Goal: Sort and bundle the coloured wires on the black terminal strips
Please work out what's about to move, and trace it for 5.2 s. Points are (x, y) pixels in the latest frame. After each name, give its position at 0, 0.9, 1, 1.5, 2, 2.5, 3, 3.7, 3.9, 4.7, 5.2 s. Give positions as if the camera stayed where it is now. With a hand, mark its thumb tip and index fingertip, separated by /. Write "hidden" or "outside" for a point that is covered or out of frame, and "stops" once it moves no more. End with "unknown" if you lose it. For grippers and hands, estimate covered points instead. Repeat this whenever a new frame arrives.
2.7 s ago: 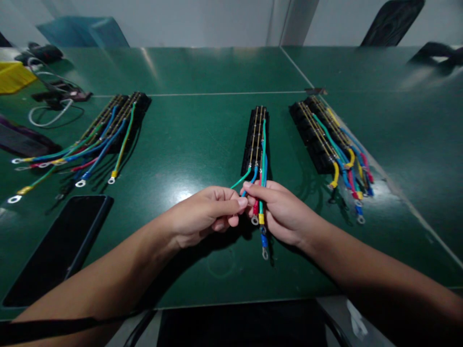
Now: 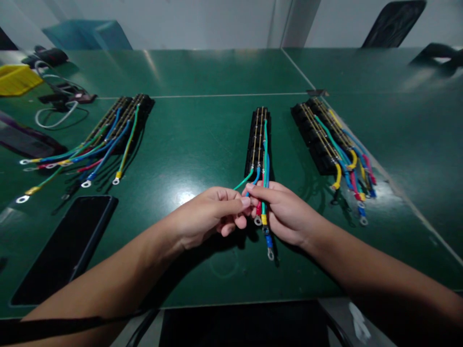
left hand: (255, 202)/(250, 216) (250, 202)/(239, 213) (249, 204)/(239, 214) (247, 204)/(238, 205) (242, 202)/(232, 210) (242, 201)/(234, 207) (240, 200)/(230, 206) (239, 202)/(231, 206) (240, 208)/(236, 204) (237, 203)/(229, 208) (239, 202)/(231, 205)

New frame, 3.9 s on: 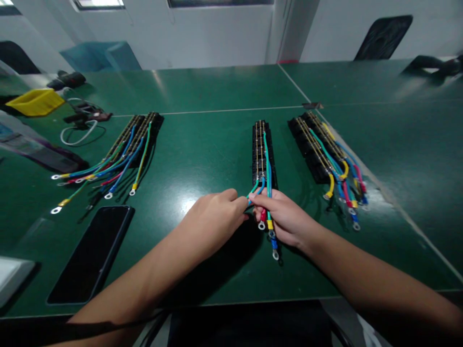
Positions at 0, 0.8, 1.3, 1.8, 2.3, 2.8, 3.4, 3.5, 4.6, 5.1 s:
left hand: (244, 215)/(240, 212) (241, 211)/(234, 216) (243, 211)/(235, 213) (243, 211)/(236, 212) (244, 211)/(237, 212) (245, 208)/(241, 209) (248, 206)/(240, 210) (248, 207)/(240, 210) (252, 206)/(254, 214) (254, 207)/(253, 217)

